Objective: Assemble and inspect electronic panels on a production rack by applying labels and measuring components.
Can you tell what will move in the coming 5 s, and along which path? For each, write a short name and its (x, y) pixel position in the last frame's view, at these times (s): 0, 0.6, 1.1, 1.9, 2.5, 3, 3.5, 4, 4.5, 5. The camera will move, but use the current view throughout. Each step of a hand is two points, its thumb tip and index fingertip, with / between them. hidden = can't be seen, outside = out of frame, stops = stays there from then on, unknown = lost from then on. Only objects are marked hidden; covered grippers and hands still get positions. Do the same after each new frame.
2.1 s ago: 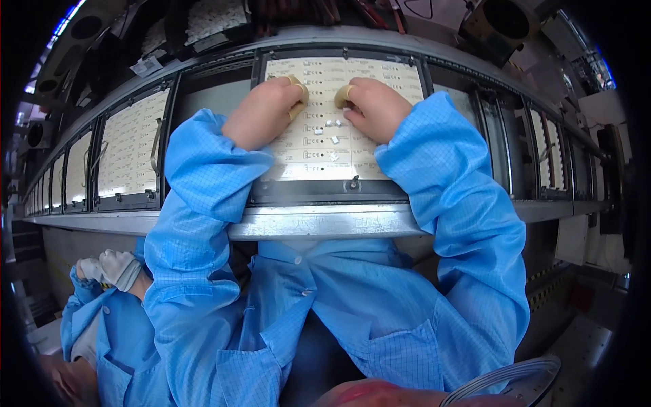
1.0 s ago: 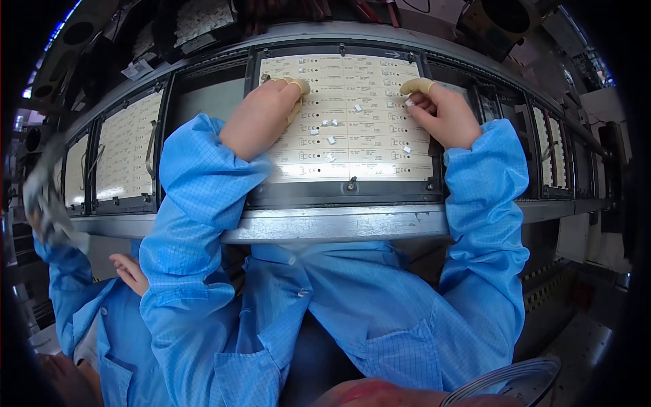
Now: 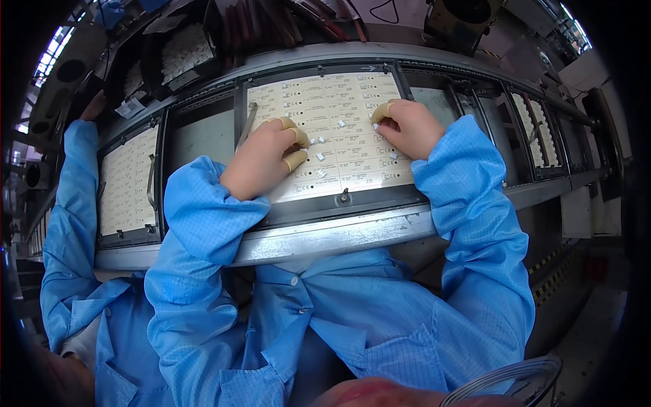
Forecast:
small white connector: (375, 126) hidden hidden (385, 123) (385, 123) (394, 117) hidden hidden hidden hidden
small white connector: (394, 155) (394, 155) (394, 155) (394, 155) (394, 155) (394, 155) (400, 155) (406, 155) (412, 155) (407, 152)
left hand: (302, 157)/(302, 146) (280, 124)/(281, 116) (278, 125)/(281, 111) (299, 137)/(299, 127) (298, 136)/(300, 127) (301, 136)/(301, 128) (331, 140)/(331, 130) (321, 138)/(327, 125) (314, 142)/(319, 130) (306, 146)/(308, 134)
right hand: (379, 128)/(376, 120) (352, 125)/(348, 111) (362, 121)/(356, 114) (385, 110)/(381, 104) (386, 109)/(383, 100) (397, 122)/(391, 112) (399, 140)/(396, 134) (401, 137)/(396, 129) (418, 153)/(416, 146) (409, 150)/(404, 140)

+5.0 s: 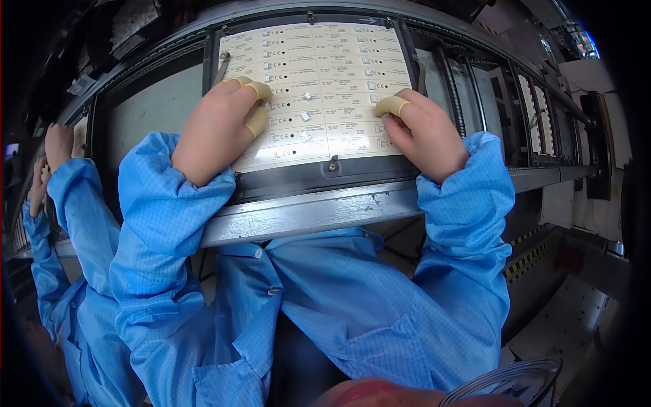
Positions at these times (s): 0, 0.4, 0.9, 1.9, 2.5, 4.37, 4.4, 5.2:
small white connector: (305, 116) (305, 116) (305, 116) hidden (400, 118) hidden hidden hidden
left hand: (259, 112)/(262, 97) (265, 113)/(267, 99) (305, 104)/(317, 86) (267, 127)/(274, 116) (271, 126)/(271, 116) (276, 141)/(284, 125) (276, 141)/(285, 125) (167, 15)/(170, 9)
right hand: (390, 119)/(384, 107) (391, 120)/(385, 108) (388, 118)/(383, 108) (336, 115)/(327, 105) (402, 124)/(400, 111) (412, 108)/(410, 99) (413, 108)/(410, 99) (422, 114)/(420, 107)

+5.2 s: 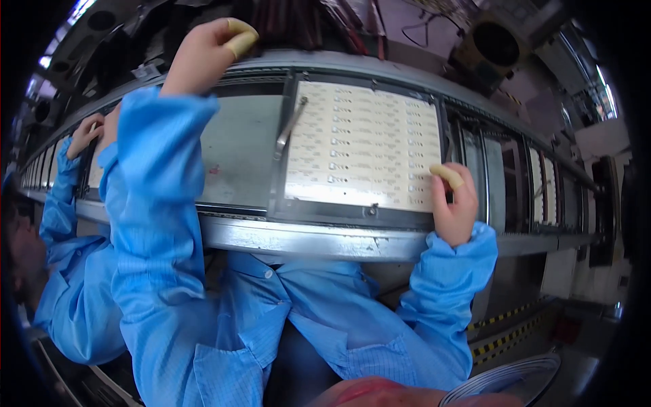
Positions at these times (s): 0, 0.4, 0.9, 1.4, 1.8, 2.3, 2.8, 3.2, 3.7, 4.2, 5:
small white connector: hidden hidden hidden hidden hidden (358, 206) (361, 196) (363, 188) (346, 159) hidden hidden
small white connector: hidden hidden hidden hidden hidden hidden (430, 189) (427, 196) (422, 196) stops
left hand: (253, 44)/(254, 39) (228, 39)/(232, 28) (224, 33)/(225, 30) outside (378, 173)/(386, 165) (363, 155)/(377, 144) (356, 208)/(364, 204) (357, 193)/(364, 185) (346, 166)/(351, 156) (339, 164)/(349, 162) (344, 181)/(351, 171)
right hand: (438, 179)/(437, 173) (436, 177)/(434, 171) (432, 177)/(431, 168) (438, 175)/(437, 163) (436, 173)/(435, 159) (387, 177)/(390, 166) (426, 198)/(427, 188) (429, 199)/(426, 188) (425, 199)/(423, 192) (423, 199)/(421, 190) (421, 186)/(418, 179)

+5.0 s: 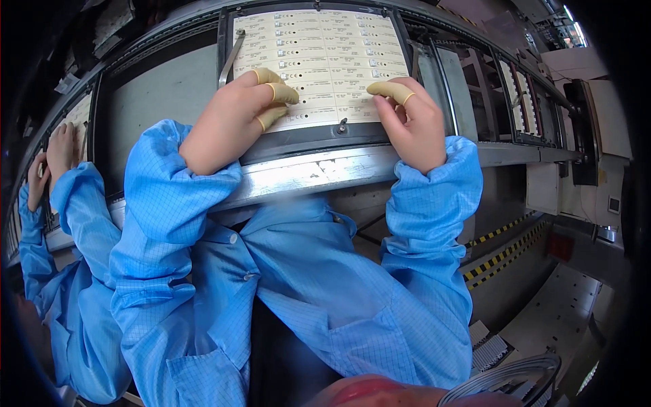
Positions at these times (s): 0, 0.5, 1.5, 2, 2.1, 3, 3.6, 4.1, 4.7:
long red hold-down bar: hidden hidden hidden hidden hidden outside (381, 6) (370, 45) (373, 58)
left hand: (287, 111)/(293, 97) (277, 126)/(277, 117) (174, 18)/(164, 24) (163, 21)/(152, 28) (164, 21)/(155, 25) (137, 4)/(152, 5) (375, 88)/(366, 87) (330, 43)/(356, 19) (340, 55)/(382, 32)
right hand: (381, 99)/(376, 92) (393, 97)/(388, 91) (399, 204)/(399, 188) (363, 353)/(420, 318) (375, 291)/(412, 306) (361, 167)/(362, 123) (381, 50)/(404, 24) (384, 88)/(384, 58) (409, 91)/(414, 68)

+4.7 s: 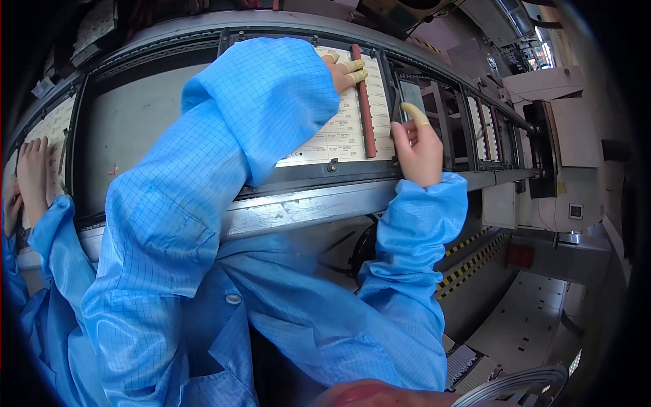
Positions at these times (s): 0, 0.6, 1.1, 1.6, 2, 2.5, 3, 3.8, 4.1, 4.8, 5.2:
cream circuit panel in black carrier: (331, 114) (331, 114) (331, 114) (331, 114) (331, 114) (331, 114) (331, 114) (331, 114) (331, 114) (340, 101) (380, 96)
long red hold-down bar: (363, 102) (367, 100) (349, 103) stops
long red hold-down bar: hidden hidden hidden hidden outside (344, 7) (290, 84) (296, 91) (290, 90) (336, 102) (336, 102)
metal spring clamp arm: (227, 91) (227, 91) (227, 91) (227, 91) (227, 91) hidden hidden (296, 86) (278, 94) (278, 94) hidden
metal spring clamp arm: (398, 104) (393, 108) (378, 95) (372, 98) (372, 98) (372, 98) (372, 98) (372, 98) (372, 98) (372, 98) hidden
left hand: (327, 91)/(369, 72) (342, 89)/(373, 74) (331, 61)/(360, 38) outside/(190, 18) outside/(262, 12) (309, 78)/(301, 81) (268, 64)/(253, 63) (308, 81)/(297, 76) (262, 69)/(253, 55) (102, 179)/(91, 166) (96, 181)/(85, 181)
right hand: (387, 131)/(394, 109) (390, 112)/(390, 108) (386, 106)/(389, 96) (391, 144)/(388, 129) (374, 88)/(376, 61) (321, 46)/(345, 25) (295, 124)/(307, 90) (294, 121)/(313, 90) (286, 121)/(315, 93) (283, 135)/(292, 106) (353, 128)/(376, 107)

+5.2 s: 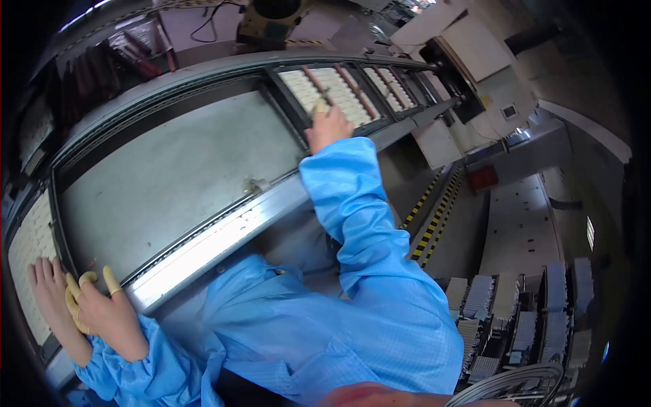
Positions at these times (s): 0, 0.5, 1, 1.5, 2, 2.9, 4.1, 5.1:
cream circuit panel in black carrier: (328, 97) (362, 95) (192, 153) (192, 153) (192, 153) (192, 153) (192, 153) hidden
cream circuit panel in black carrier: (36, 265) (36, 291) (44, 289) (26, 290) stops
small white connector: hidden hidden hidden hidden (44, 254) (36, 243) (55, 299) hidden
left hand: (100, 269)/(87, 274) (112, 291)/(99, 297) (141, 319)/(115, 307) unknown
right hand: (313, 132)/(324, 108) (344, 120)/(354, 101) (123, 184)/(103, 170) (42, 249)/(41, 240) (47, 258)/(41, 249) (38, 246)/(32, 235) (59, 302)/(52, 296) (50, 299)/(41, 285)

